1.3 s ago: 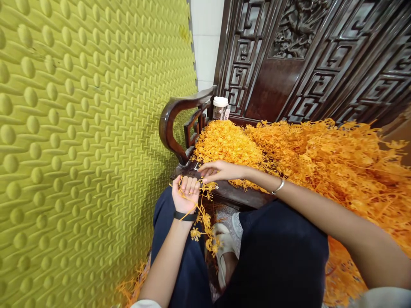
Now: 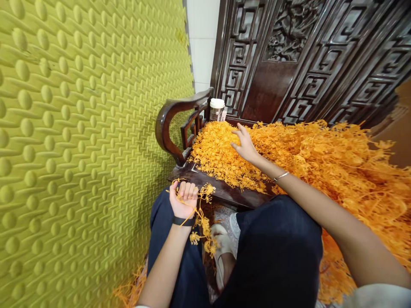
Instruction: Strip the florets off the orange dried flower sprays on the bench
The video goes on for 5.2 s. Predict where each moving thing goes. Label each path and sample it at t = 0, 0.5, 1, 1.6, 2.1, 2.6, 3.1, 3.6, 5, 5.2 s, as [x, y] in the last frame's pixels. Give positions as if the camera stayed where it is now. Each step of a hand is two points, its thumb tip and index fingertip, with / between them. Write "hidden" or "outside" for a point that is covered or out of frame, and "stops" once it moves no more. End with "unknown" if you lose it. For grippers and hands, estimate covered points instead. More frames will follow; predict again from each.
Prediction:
orange dried flower spray: [200, 214] [200, 213] [201, 215] [200, 218] [200, 215] [201, 217] [201, 209] [201, 192] [201, 188] [204, 194]
left hand: [178, 180]/[180, 197] [177, 180]/[179, 196] [182, 180]/[182, 197] [180, 182]/[179, 203] [180, 199]/[179, 221] [181, 205]/[179, 223] [193, 182]/[195, 189] [198, 184]/[204, 178] [207, 182]/[207, 189] [209, 187]/[208, 196]
right hand: [228, 141]/[229, 134] [205, 195]/[208, 193] [208, 165]/[215, 162] [228, 150]/[227, 139] [208, 184]/[202, 183] [208, 206]/[197, 195] [200, 186]/[203, 184] [198, 166]/[202, 167] [206, 165]/[210, 164] [230, 135]/[232, 136]

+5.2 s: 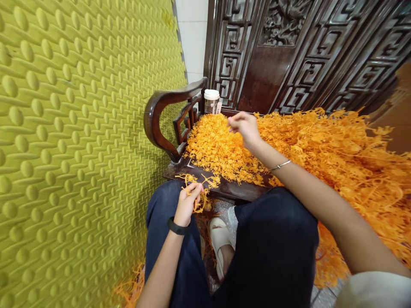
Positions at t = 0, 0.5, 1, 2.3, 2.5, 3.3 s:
orange dried flower spray: [199, 190] [207, 199] [209, 197] [198, 194] stops
left hand: [204, 183]/[203, 192] [215, 193]/[211, 207] [216, 192]/[212, 203] [198, 182]/[201, 187] [197, 182]/[200, 186] [196, 182]/[196, 190]
right hand: [224, 127]/[227, 128] [217, 149]/[217, 139] [203, 193]/[210, 188] [221, 144]/[221, 144] [206, 158]/[209, 159] [196, 177]/[195, 176]

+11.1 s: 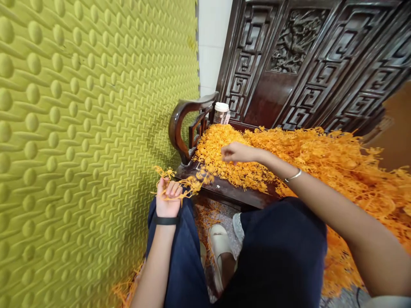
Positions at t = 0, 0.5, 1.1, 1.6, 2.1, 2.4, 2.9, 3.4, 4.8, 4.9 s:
orange dried flower spray: [181, 185] [199, 187] [200, 189] [204, 190] [207, 192] [209, 191] [209, 193] [210, 193] [208, 192] [207, 190]
left hand: [162, 178]/[166, 182] [192, 177]/[195, 183] [193, 178]/[196, 186] [193, 179]/[196, 187] [199, 180]/[200, 190] [199, 181]/[202, 188] [200, 182]/[201, 189] [201, 181]/[203, 188] [201, 178]/[202, 187] [200, 178]/[202, 186]
right hand: [224, 162]/[225, 162] [236, 139]/[235, 138] [200, 184]/[205, 187] [239, 143]/[236, 139] [209, 164]/[210, 171] [204, 174]/[211, 179] [234, 128]/[234, 134] [226, 142]/[224, 139] [211, 162]/[204, 154] [210, 160]/[202, 154]

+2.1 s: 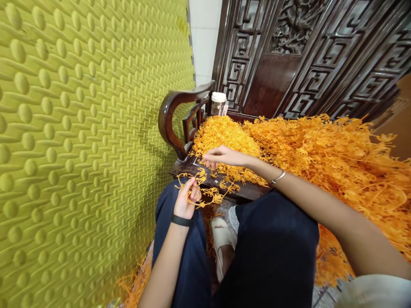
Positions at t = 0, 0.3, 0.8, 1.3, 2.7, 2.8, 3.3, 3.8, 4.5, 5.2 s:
orange dried flower spray: [203, 188] [205, 188] [205, 189] [206, 189] [204, 188] [202, 187] [205, 192] [204, 191] [201, 190] [197, 182]
right hand: [203, 159]/[205, 167] [199, 171]/[207, 175] [231, 119]/[231, 126] [223, 135]/[220, 132] [207, 157]/[199, 149] [205, 155]/[197, 149] [246, 111]/[243, 104] [228, 134]/[227, 127] [209, 184]/[208, 185] [203, 164]/[204, 166]

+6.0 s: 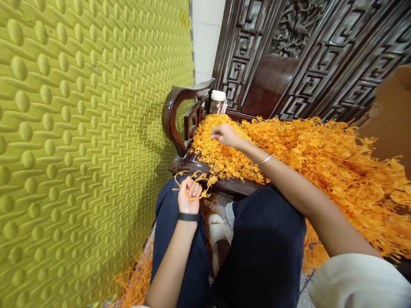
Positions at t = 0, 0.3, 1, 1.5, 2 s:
orange dried flower spray: [196, 183] [196, 184] [195, 183] [196, 183] [211, 191]
left hand: [189, 176]/[189, 187] [188, 176]/[189, 187] [183, 177]/[186, 188] [181, 177]/[186, 184] [212, 184]/[210, 175]
right hand: [211, 141]/[211, 145] [233, 128]/[230, 120] [221, 179]/[219, 175] [224, 163]/[222, 164] [214, 181]/[209, 178]

